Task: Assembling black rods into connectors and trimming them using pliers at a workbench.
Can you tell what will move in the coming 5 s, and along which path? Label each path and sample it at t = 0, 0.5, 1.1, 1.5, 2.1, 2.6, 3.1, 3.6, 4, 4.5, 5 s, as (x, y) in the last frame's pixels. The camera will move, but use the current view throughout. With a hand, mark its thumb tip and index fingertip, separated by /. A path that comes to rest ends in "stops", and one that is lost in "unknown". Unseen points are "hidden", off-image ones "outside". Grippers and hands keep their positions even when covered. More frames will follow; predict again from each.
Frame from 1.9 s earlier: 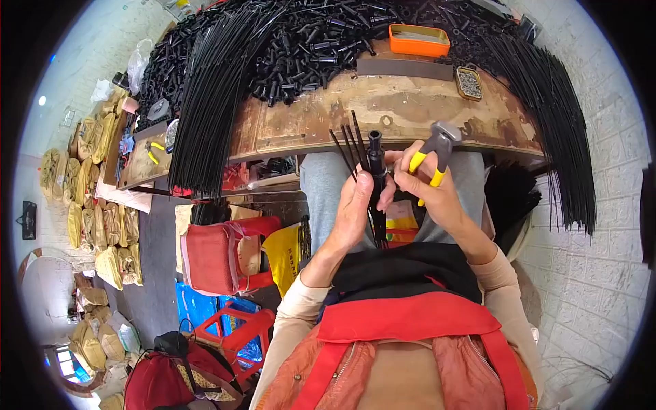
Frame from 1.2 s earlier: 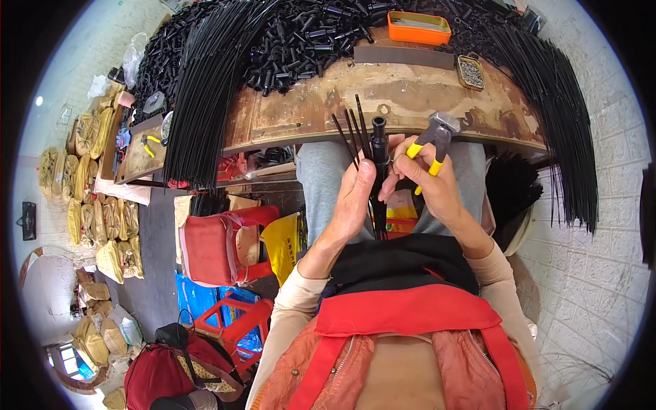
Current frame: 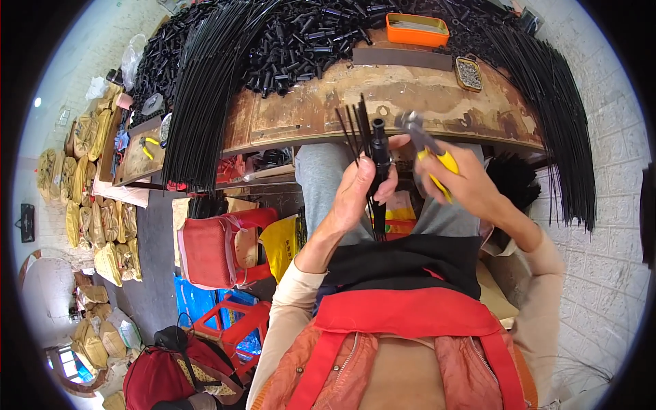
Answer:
yellow-handled cutting pliers: (428, 152) (438, 201) (447, 205) (447, 187) (464, 115) stops
black rod assembly with tube connector: (375, 172) (389, 186) (389, 190) (394, 181) (269, 167) (486, 180) (399, 173) (407, 196) (405, 196) (413, 179) (416, 169)
left hand: (365, 156)/(402, 140) (376, 172)/(413, 175) (379, 175)/(416, 178) (383, 167)/(418, 171) (169, 177)/(200, 125) (384, 176)/(412, 184) (396, 171)/(397, 151) (410, 184)/(400, 181) (404, 181)/(392, 180) (411, 166)/(415, 157) (416, 161)/(414, 157)
right hand: (427, 159)/(429, 166) (441, 209)/(432, 203) (450, 223)/(450, 227) (448, 204)/(458, 196) (398, 261)/(385, 250) (564, 202)/(576, 166) (401, 169)/(396, 148) (408, 187)/(423, 177) (415, 192)/(430, 174) (441, 134)/(434, 123) (477, 55)/(473, 44)

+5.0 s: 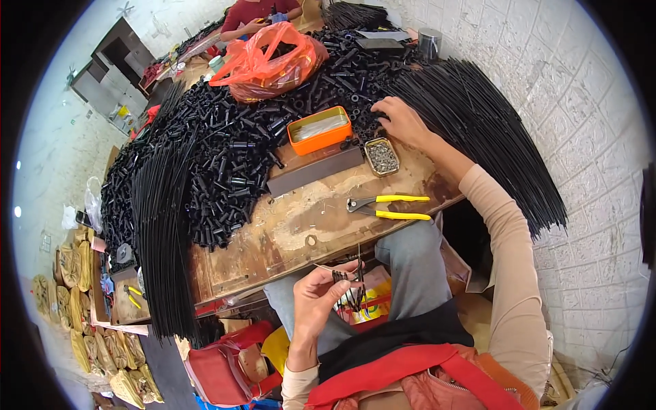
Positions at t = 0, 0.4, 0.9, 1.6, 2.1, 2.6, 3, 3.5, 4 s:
black rod assembly with tube connector: (351, 288) (352, 301) (342, 309) (356, 299) (359, 316) (361, 318) (368, 322) (373, 324) (366, 319)
small black cap connector: hidden hidden hidden (360, 253) (364, 279) (364, 284) (381, 285) (378, 288) (368, 277)
left hand: (348, 281)/(346, 277) (355, 291)/(354, 286) (343, 294)/(341, 290) (365, 284)/(369, 256) (364, 297)/(368, 279) (366, 296)/(369, 280) (373, 296)/(372, 285) (373, 301)/(377, 294) (363, 292)/(361, 281)
right hand: (385, 120)/(377, 111) (380, 121)/(373, 115) (381, 118)/(380, 112) (372, 258)/(363, 246) (374, 275)/(366, 269) (378, 285)/(371, 279) (389, 294)/(388, 279) (391, 297)/(386, 286) (377, 288)/(375, 275)

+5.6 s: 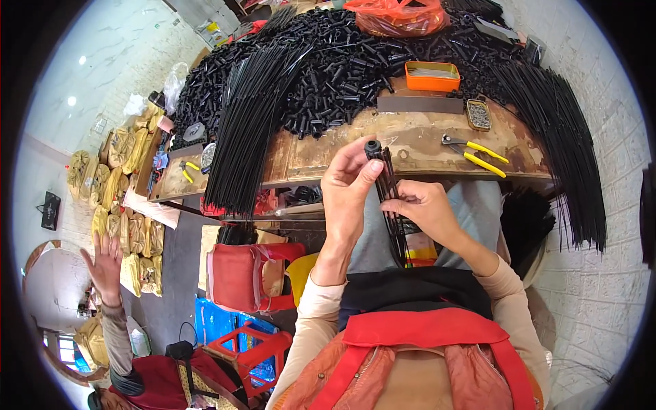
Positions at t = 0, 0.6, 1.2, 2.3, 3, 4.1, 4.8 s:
yellow-handled cutting pliers: (474, 153) (474, 153) (474, 153) (474, 153) (482, 142) (450, 231) (454, 228)
black rod assembly with tube connector: (390, 203) (387, 206) (391, 211) (399, 208) (391, 203) (406, 243) (401, 239)
small black cap connector: (373, 149) (366, 151) (379, 151) (388, 164) (378, 168) (400, 225) (400, 212)
left hand: (376, 162)/(374, 144) (379, 159)/(378, 145) (388, 161)/(375, 133) (393, 172)/(390, 151) (399, 172)/(395, 169) (423, 240)/(430, 212) (414, 222)/(425, 201)
right hand: (385, 206)/(392, 206) (382, 200)/(394, 203) (387, 203)/(398, 199) (399, 212)/(405, 206) (475, 158)/(474, 153) (446, 270)/(443, 237) (464, 250)/(451, 227)

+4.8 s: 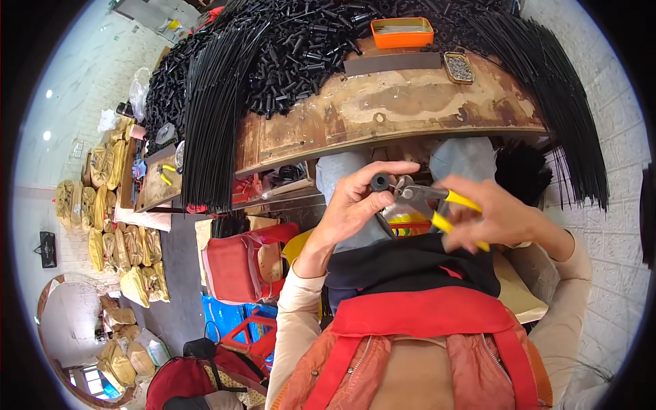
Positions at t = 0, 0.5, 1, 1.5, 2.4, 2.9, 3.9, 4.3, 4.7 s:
yellow-handled cutting pliers: (439, 206) (434, 217) (421, 197) (427, 195) (456, 55) (457, 93) (454, 175) (453, 186) (448, 173)
black rod assembly with tube connector: (384, 213) (383, 210) (378, 212) (383, 206) (374, 188) (380, 181) (391, 205) (392, 203) (387, 205)
small black cap connector: (380, 182) (380, 180) (373, 183) (377, 179) (361, 159) (381, 144) (397, 171) (398, 171) (392, 170)
left hand: (396, 193)/(408, 167) (389, 192)/(403, 160) (385, 191)/(393, 177) (386, 186)/(387, 179) (373, 164)/(382, 149) (376, 149)/(393, 126) (389, 172)/(418, 154) (396, 174)/(414, 150) (386, 175)/(410, 150)
right hand: (458, 219)/(442, 194) (443, 255)/(426, 223) (424, 210)/(425, 194) (426, 213)/(438, 220) (467, 65)/(466, 61) (430, 131)/(427, 129) (417, 185)/(427, 169) (422, 178)/(426, 169) (414, 178)/(419, 166)

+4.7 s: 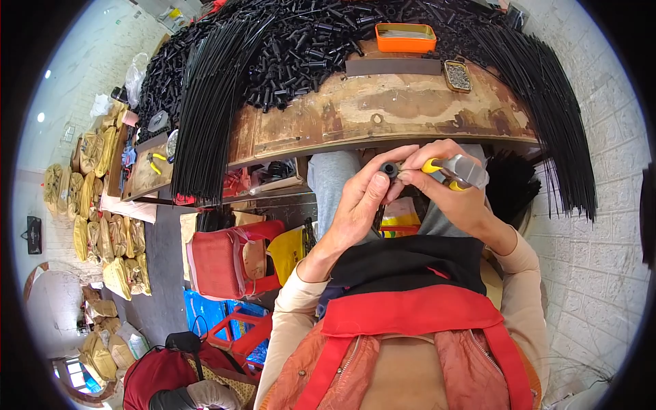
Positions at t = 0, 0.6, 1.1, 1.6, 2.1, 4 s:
yellow-handled cutting pliers: (453, 171) (452, 181) (456, 184) (448, 170) (431, 186) (432, 96)
black rod assembly with tube connector: (382, 203) (381, 202) (379, 204) (381, 207) (383, 193) (203, 231)
left hand: (385, 173)/(408, 151) (384, 170)/(410, 148) (383, 171)/(413, 151) (390, 177)/(412, 150) (376, 153)/(402, 156) (100, 95)/(142, 58)
right hand: (410, 178)/(416, 166) (412, 178)/(421, 168) (409, 183)/(421, 173) (410, 184)/(414, 168) (440, 200)/(441, 199) (441, 104)/(442, 86)

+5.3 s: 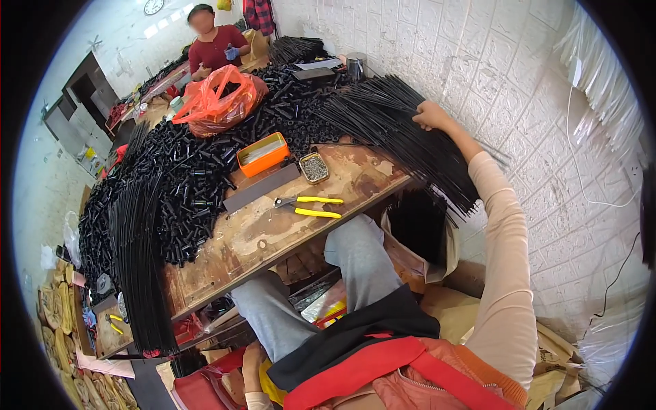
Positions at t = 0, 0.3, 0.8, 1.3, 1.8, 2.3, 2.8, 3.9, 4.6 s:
bunch of long black rods: (426, 118) (396, 53) (267, 176) (228, 216) (262, 249) (259, 254) (249, 240) (266, 243) (259, 234)
left hand: (263, 345)/(261, 344) (238, 342)/(232, 339) (282, 213)/(318, 216) (242, 259)/(265, 252) (262, 269)/(286, 241) (252, 256)/(273, 236) (252, 246)/(269, 231) (227, 225)/(262, 215) (252, 245)/(251, 230)
right hand: (413, 120)/(420, 121) (392, 57)/(399, 69) (238, 127)/(235, 140) (206, 79)/(198, 97) (243, 159)/(252, 167) (285, 54)/(277, 72) (231, 202)/(245, 195) (276, 279)/(269, 276) (277, 262)/(264, 252)

